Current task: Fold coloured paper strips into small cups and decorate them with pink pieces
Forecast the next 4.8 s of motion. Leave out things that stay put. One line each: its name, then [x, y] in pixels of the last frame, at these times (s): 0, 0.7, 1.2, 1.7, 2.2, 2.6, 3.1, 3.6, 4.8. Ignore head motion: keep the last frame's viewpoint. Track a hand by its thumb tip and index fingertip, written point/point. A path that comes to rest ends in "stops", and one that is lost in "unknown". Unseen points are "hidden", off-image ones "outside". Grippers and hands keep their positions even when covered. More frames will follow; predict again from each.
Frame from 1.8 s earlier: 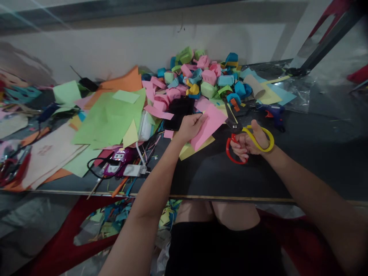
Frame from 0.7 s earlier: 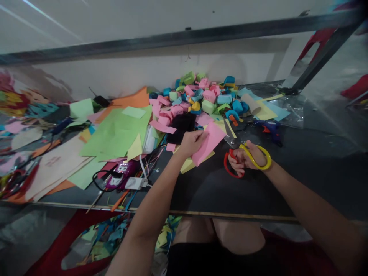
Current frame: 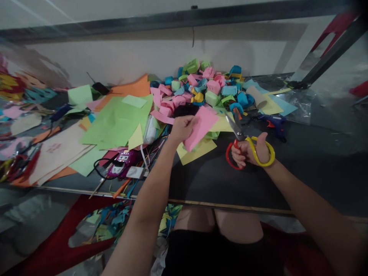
pink paper sheet: [201, 126] [198, 125] [198, 126] [200, 126] [200, 126] [208, 132] [213, 139] stops
left hand: [201, 117]/[188, 127] [197, 113]/[187, 125] [198, 114]/[188, 125] [200, 115]/[188, 126] [200, 115]/[189, 126] [209, 121]/[196, 130] [215, 126]/[201, 134] [212, 126]/[201, 134] [212, 127]/[200, 134]
right hand: [268, 131]/[241, 155] [260, 134]/[240, 158] [257, 133]/[238, 158] [259, 132]/[238, 158] [261, 132]/[239, 158] [258, 132]/[238, 158] [259, 133]/[236, 157] [264, 132]/[236, 158] [258, 132]/[236, 157]

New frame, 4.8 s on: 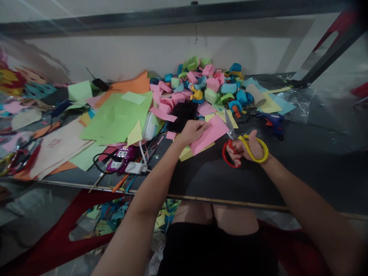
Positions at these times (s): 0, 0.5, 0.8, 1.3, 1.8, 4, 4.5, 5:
red and yellow handled scissors: [236, 138] [236, 138] [243, 132] [240, 135] [247, 130] hidden [314, 153] [314, 153]
pink paper sheet: [210, 134] [207, 133] [203, 130] [203, 128] [203, 128] [113, 111] stops
pink paper strip: hidden hidden hidden hidden hidden [226, 147] [233, 142] [232, 144]
left hand: [210, 123]/[198, 131] [211, 122]/[197, 130] [207, 118]/[192, 127] [206, 117]/[191, 126] [205, 116]/[191, 126] [226, 151]/[229, 149] [232, 154]/[228, 152] [223, 148]/[224, 151]
right hand: [256, 129]/[233, 154] [260, 128]/[235, 153] [268, 122]/[240, 145] [263, 128]/[237, 148] [243, 135]/[239, 142] unknown

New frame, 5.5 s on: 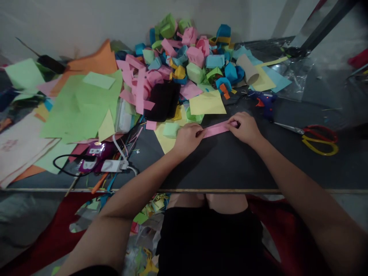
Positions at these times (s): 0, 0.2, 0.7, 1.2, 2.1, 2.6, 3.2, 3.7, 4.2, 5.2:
pink paper strip: [217, 129] [216, 129] [216, 131] [220, 130] [217, 131] [218, 138] [215, 136] [213, 131] [210, 129] [214, 125]
left hand: [205, 129]/[201, 136] [203, 129]/[201, 133] [202, 129]/[201, 131] [204, 133]/[208, 129] [206, 158]/[203, 137] [204, 139]/[203, 129] [197, 139]/[201, 139] [198, 136]/[207, 134] [199, 135]/[206, 133] [200, 132]/[200, 135]
right hand: [223, 123]/[226, 126] [225, 122]/[227, 125] [225, 124]/[230, 127] [225, 122]/[229, 122] [226, 143]/[220, 131] [235, 138]/[237, 121] [232, 145]/[225, 130] [224, 142]/[216, 136] [218, 134]/[213, 133] [225, 129]/[220, 131]

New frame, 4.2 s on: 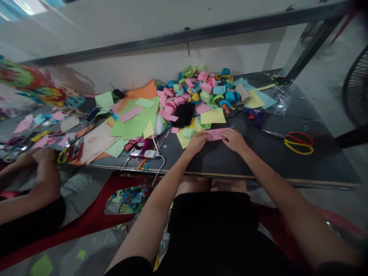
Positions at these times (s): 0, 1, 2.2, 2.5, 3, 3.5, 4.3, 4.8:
left hand: [206, 138]/[211, 138] [207, 137]/[207, 139] [201, 136]/[203, 136] [204, 135]/[204, 136] [206, 135]/[202, 140] [206, 136]/[202, 139] [204, 134]/[205, 133] [204, 147]/[206, 137]
right hand: [220, 138]/[216, 137] [225, 135]/[222, 136] [218, 136]/[217, 137] [219, 135]/[218, 137] [219, 135]/[220, 138] [220, 137]/[224, 139] [222, 132]/[227, 132] [205, 143]/[200, 132]

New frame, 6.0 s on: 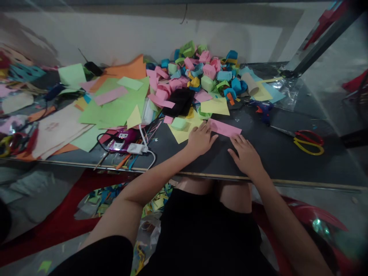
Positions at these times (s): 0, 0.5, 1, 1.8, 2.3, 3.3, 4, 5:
pink paper strip: [225, 129] [215, 143] [219, 138] [220, 130] stops
left hand: [216, 135]/[213, 129] [212, 141]/[224, 135] [216, 146]/[216, 135] [211, 132]/[212, 134] [210, 129]/[210, 131] [211, 133]/[212, 136] [208, 129]/[208, 131] [210, 126]/[212, 127]
right hand: [229, 149]/[228, 136] [229, 148]/[220, 137] [220, 141]/[217, 134] [226, 132]/[225, 134] [228, 128]/[230, 129] [226, 133]/[223, 133] [228, 126]/[229, 127] [225, 127]/[223, 128]

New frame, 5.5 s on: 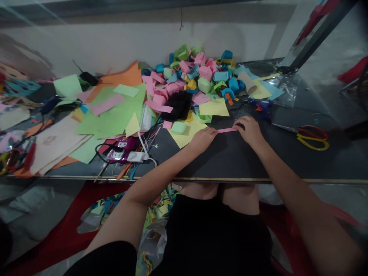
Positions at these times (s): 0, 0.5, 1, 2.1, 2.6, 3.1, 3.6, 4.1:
pink paper strip: [225, 130] [227, 131] [226, 132] [219, 128] [213, 120] [214, 119] [211, 117] [209, 116]
left hand: [213, 135]/[216, 134] [216, 144]/[215, 131] [217, 138]/[216, 132] [216, 118]/[215, 120] [214, 112]/[210, 122] [218, 116]/[213, 121] [213, 113]/[213, 116] [209, 108]/[209, 115]
right hand: [232, 124]/[231, 127] [212, 141]/[208, 129] [237, 139]/[234, 130] [210, 126]/[210, 131] [210, 122]/[212, 130] [211, 123]/[208, 131] stops

